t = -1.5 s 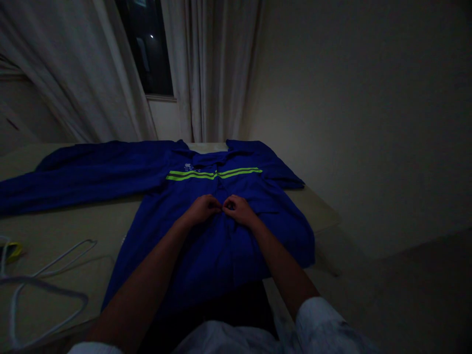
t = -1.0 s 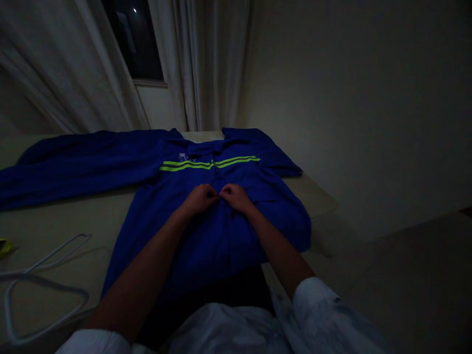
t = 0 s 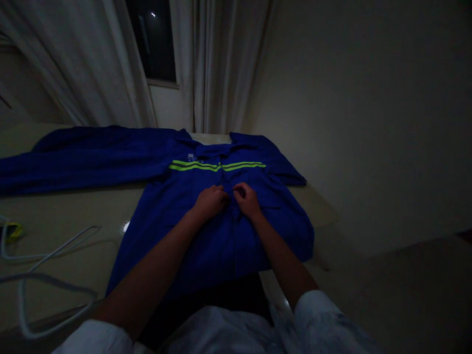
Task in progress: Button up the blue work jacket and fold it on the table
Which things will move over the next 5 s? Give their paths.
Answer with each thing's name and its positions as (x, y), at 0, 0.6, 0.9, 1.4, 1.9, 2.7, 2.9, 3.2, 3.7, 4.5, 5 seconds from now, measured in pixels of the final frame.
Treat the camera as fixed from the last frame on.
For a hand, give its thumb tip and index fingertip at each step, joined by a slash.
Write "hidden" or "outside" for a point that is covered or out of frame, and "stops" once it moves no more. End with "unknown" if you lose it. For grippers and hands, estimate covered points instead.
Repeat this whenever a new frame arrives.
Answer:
left hand: (226, 201)/(228, 202) (227, 200)/(228, 201) (227, 196)/(228, 195) (230, 233)/(234, 232) (230, 231)/(235, 226) (230, 227)/(237, 227) (231, 228)/(235, 228) (231, 230)/(232, 231) (228, 231)/(229, 233) (232, 232)/(229, 230) (234, 231)/(234, 227)
right hand: (234, 192)/(233, 191) (242, 231)/(241, 228) (245, 224)/(243, 225) (242, 226)/(243, 226) (242, 225)/(241, 228) (239, 226)/(239, 230) (241, 227)/(239, 230) (241, 232)/(239, 231) (240, 232)/(236, 231) (236, 225)/(236, 224) (238, 227)/(239, 223)

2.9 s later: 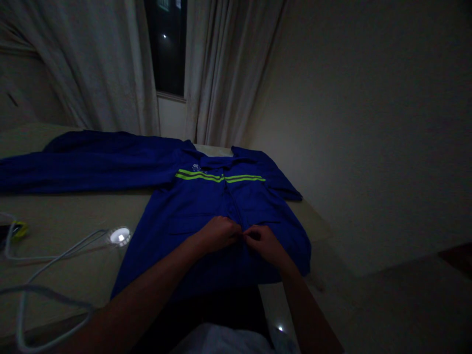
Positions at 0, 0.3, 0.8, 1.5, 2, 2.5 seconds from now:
right hand: (244, 238)/(241, 241) (243, 244)/(241, 242) (242, 243)/(239, 242) (238, 236)/(238, 235) (240, 237)/(241, 234) (259, 229)/(258, 226)

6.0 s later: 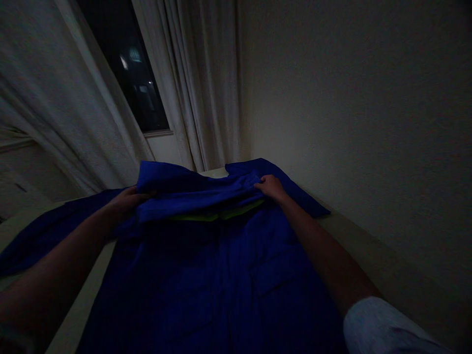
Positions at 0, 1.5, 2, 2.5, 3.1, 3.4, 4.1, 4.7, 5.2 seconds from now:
blue work jacket with green stripes: (218, 246) (200, 218) (204, 234) (207, 344) (295, 269) (268, 193) (256, 171) stops
blue work jacket with green stripes: (55, 224) (55, 224) (55, 224) (55, 224) (55, 224) (55, 224) (67, 223) (180, 265) (176, 244)
left hand: (159, 190)/(157, 191) (93, 225)/(40, 204) (135, 262)/(135, 267) outside/(90, 353) (189, 315)/(191, 280) (236, 291)/(227, 256) (164, 200)/(165, 208) (141, 237)/(125, 238) (124, 221)/(131, 216)
right hand: (253, 185)/(257, 185) (289, 153)/(288, 152) (277, 218)/(289, 209) (331, 278)/(323, 268) (305, 162)/(302, 149) (244, 145)/(254, 140) (223, 257)/(221, 239) (239, 223)/(241, 199) (264, 191)/(264, 190)

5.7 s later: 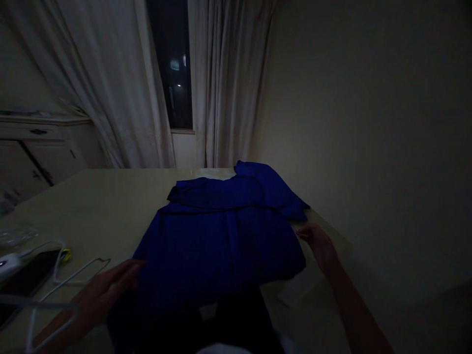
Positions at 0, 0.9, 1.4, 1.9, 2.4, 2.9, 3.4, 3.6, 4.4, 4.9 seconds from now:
blue work jacket with green stripes: (218, 246) (225, 233) (233, 228) (234, 223) (237, 216) (225, 220) (221, 227) (221, 227) (221, 231) (223, 232)
left hand: (139, 272)/(145, 271) (215, 220)/(218, 217) (218, 193)/(216, 189) (182, 176)/(179, 176) (215, 173)/(211, 168) (221, 197)/(222, 192) (215, 199)/(221, 193) stops

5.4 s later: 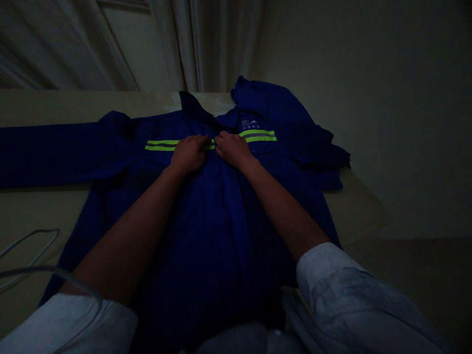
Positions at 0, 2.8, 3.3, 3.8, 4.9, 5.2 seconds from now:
blue work jacket with green stripes: (221, 208) (210, 161) (247, 205) (232, 209) (232, 221) (228, 235)
right hand: (218, 145)/(217, 144) (219, 145)/(219, 146) (219, 145)/(218, 145) (223, 142)/(221, 144) outside outside

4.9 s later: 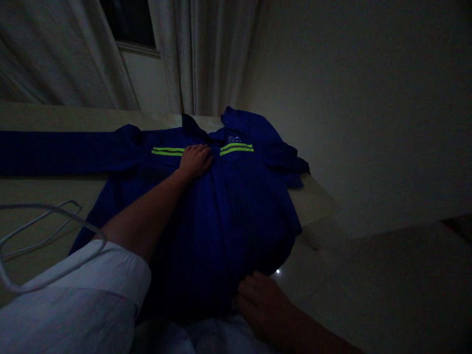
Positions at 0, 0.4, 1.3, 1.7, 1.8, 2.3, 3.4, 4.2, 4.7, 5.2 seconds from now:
blue work jacket with green stripes: (218, 206) (214, 213) (220, 229) (220, 228) (223, 232) (226, 234) (225, 232) (226, 235) (226, 236) (229, 242)
left hand: (213, 157)/(213, 150) (232, 216)/(229, 196) (223, 307)/(236, 285) (208, 280)/(230, 260) (212, 291)/(238, 273) (235, 312)/(235, 307) (229, 311)/(235, 310) (240, 328)/(239, 323) (243, 343)/(247, 333) (238, 350)/(244, 340)
right hand: (234, 308)/(237, 317) (231, 323)/(234, 327) (243, 331)/(243, 331) (253, 339)/(252, 333) (260, 320)/(258, 311) (256, 327)/(253, 317) (247, 327)/(242, 320) (247, 333)/(247, 328) (250, 333)/(248, 324) (252, 352)/(245, 326)

